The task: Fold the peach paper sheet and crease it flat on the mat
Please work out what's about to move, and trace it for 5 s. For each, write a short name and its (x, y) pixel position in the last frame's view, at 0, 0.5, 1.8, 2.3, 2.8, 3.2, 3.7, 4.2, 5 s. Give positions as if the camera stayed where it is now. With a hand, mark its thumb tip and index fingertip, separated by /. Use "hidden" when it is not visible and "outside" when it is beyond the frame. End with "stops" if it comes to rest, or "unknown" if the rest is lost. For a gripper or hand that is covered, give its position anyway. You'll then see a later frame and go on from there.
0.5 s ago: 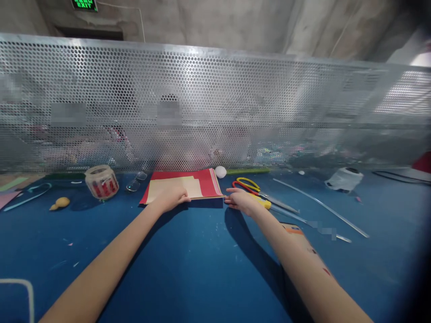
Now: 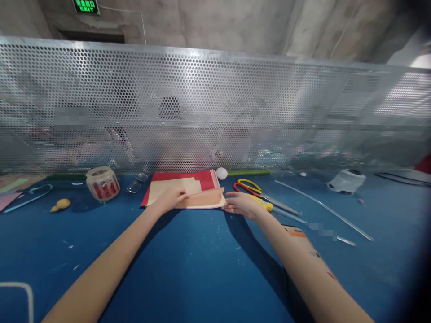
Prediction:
peach paper sheets: hidden hidden hidden hidden hidden (199, 195) (202, 274) stops
right hand: (219, 195)/(219, 195) (214, 202)/(213, 202) (213, 198)/(215, 195) (211, 194)/(212, 185) (203, 202)/(202, 194) (209, 197)/(208, 188) (270, 295)/(256, 317) (205, 191)/(204, 190) unknown

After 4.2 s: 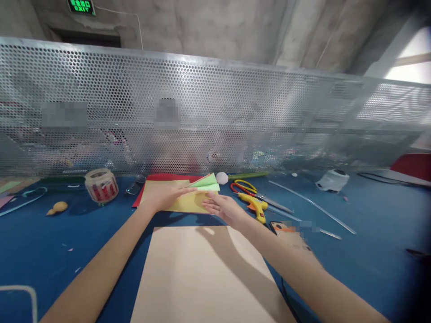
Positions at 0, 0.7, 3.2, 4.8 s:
peach paper sheet: hidden hidden (195, 205) (190, 275)

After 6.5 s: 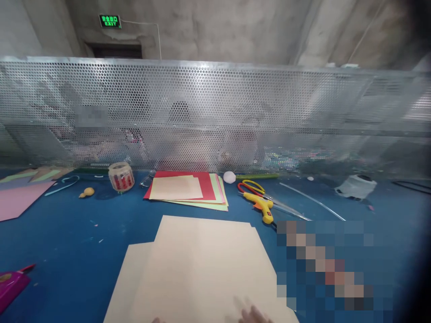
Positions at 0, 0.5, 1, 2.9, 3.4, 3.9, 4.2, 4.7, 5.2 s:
peach paper sheet: hidden hidden (200, 285) hidden hidden (201, 245) (204, 235) (222, 218) (221, 216)

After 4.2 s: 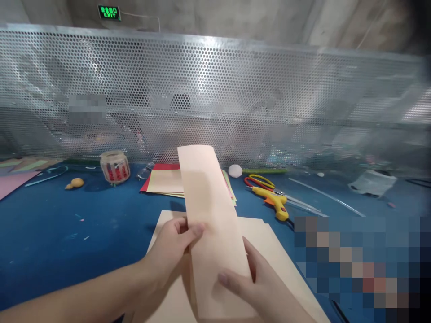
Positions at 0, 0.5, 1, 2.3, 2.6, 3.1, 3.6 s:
peach paper sheet: (212, 231) (232, 211) (231, 209) (233, 205) (230, 199) (229, 174) (217, 186)
left hand: (212, 223)/(208, 228) (225, 241)/(226, 257) (224, 241)/(222, 263) (225, 244)/(222, 274) (219, 239)/(221, 256) (216, 236)/(216, 251) (216, 234)/(214, 245)
right hand: (221, 262)/(223, 228) (227, 240)/(233, 229) (224, 241)/(235, 229) (226, 240)/(234, 228) (232, 234)/(231, 234) (239, 227)/(244, 244) (240, 233)/(246, 265)

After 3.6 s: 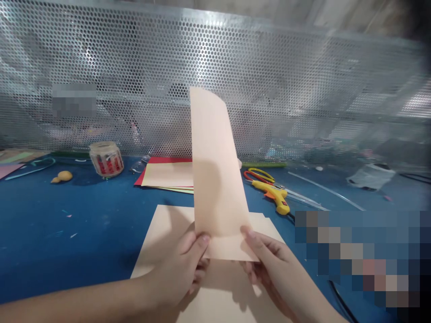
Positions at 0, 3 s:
peach paper sheet: (217, 179) (220, 201)
left hand: (216, 230)/(213, 241) (211, 231)/(207, 222)
right hand: (242, 230)/(247, 262) (243, 245)/(226, 256)

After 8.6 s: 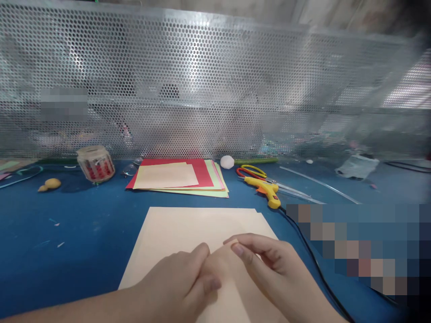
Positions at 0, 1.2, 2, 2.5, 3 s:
peach paper sheet: (232, 292) (221, 279) (215, 292) (211, 282) (227, 279)
left hand: (210, 277)/(205, 285) (190, 256)/(184, 261) (193, 269)/(185, 281) (184, 247)/(178, 251) (216, 304)/(241, 318)
right hand: (231, 244)/(222, 252) (238, 225)/(235, 213) (229, 247)/(213, 249) (240, 238)/(220, 242) (240, 240)/(224, 238)

